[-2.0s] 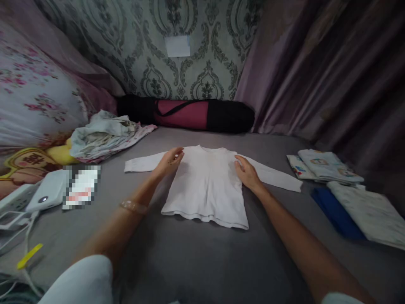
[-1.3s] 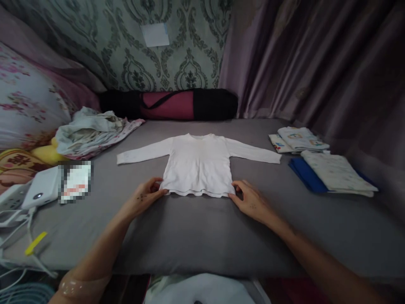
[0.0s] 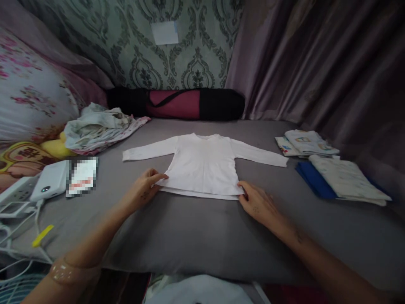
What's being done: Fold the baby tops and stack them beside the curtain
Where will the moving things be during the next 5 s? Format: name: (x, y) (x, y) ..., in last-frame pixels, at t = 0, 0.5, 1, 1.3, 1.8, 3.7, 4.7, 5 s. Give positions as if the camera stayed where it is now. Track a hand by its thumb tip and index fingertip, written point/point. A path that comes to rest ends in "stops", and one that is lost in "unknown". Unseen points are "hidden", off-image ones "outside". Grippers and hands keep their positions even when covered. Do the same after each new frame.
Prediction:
right hand: (245, 195)/(237, 187) (244, 186)/(240, 191) (240, 157)/(236, 159) (240, 158)/(236, 159) (241, 153)/(238, 157) (188, 161)/(186, 165) (167, 144)/(168, 147) (170, 147)/(168, 148)

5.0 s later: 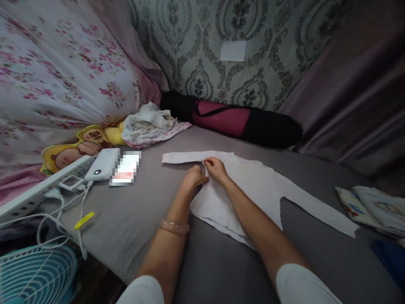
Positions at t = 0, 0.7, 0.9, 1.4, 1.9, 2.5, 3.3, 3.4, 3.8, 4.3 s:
right hand: (207, 163)/(204, 162) (207, 181)/(210, 170) (199, 191)/(203, 178) (203, 221)/(202, 218) (206, 221)/(202, 222) (249, 212)/(245, 194) (266, 244)/(257, 238) (273, 207)/(258, 200) (261, 181)/(268, 174) (281, 188)/(288, 184)

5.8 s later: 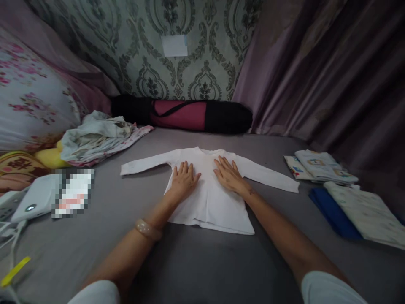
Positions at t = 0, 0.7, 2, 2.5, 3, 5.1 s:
left hand: (198, 174)/(190, 164) (201, 204)/(199, 188) (213, 182)/(214, 176) (235, 164)/(236, 158) (239, 167)/(236, 157) (200, 151)/(199, 154)
right hand: (215, 170)/(214, 161) (208, 207)/(201, 193) (296, 182)/(297, 183) (292, 159)/(285, 163) (287, 144)/(280, 147) (226, 161)/(233, 155)

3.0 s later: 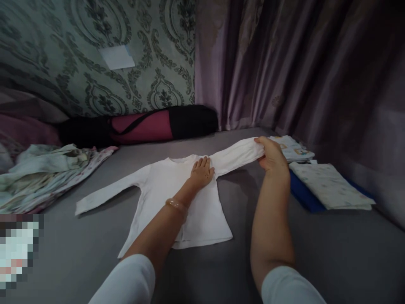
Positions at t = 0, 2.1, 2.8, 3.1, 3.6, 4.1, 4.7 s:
left hand: (212, 169)/(209, 159) (169, 163)/(169, 166) (168, 167)/(165, 172) (168, 163)/(165, 169) (183, 170)/(185, 159) (183, 172)/(179, 164) (173, 169)/(163, 164)
right hand: (247, 138)/(243, 141) (198, 166)/(205, 158) (198, 168)/(205, 159) (198, 168)/(205, 159) (188, 171)/(188, 161) (189, 172)/(189, 162) (202, 165)/(207, 157)

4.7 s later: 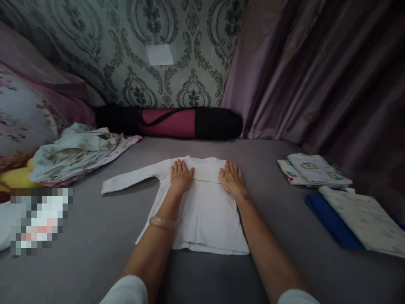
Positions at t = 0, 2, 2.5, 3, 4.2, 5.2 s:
white long-sleeved baby top: (199, 201) (195, 197) (194, 197) (191, 203) (199, 200) (196, 199)
left hand: (193, 168)/(182, 161) (107, 162)/(105, 158) (108, 143)/(112, 138) (165, 137)/(169, 134) (173, 171)/(177, 163) (188, 172)/(186, 164)
right hand: (222, 169)/(227, 162) (163, 173)/(169, 163) (159, 174)/(169, 164) (187, 158)/(183, 159) (215, 170)/(215, 165) (191, 177)/(190, 167)

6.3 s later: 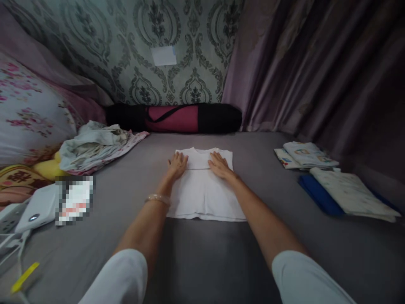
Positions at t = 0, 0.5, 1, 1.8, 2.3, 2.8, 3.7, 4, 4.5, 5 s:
white long-sleeved baby top: (204, 181) (204, 181) (204, 181) (204, 181) (204, 181) (204, 182) (205, 173) (206, 169) (209, 163) (208, 161)
left hand: (186, 157)/(182, 154) (202, 205)/(206, 190) (186, 230)/(197, 216) (169, 228)/(179, 211) (157, 220)/(167, 212) unknown
right hand: (211, 161)/(211, 154) (214, 207)/(206, 194) (228, 240)/(214, 222) (237, 239)/(225, 220) (248, 224)/(240, 217) (254, 219)/(241, 218) (246, 187)/(240, 186) (242, 167)/(239, 165) (236, 153)/(234, 150) (233, 150)/(232, 147)

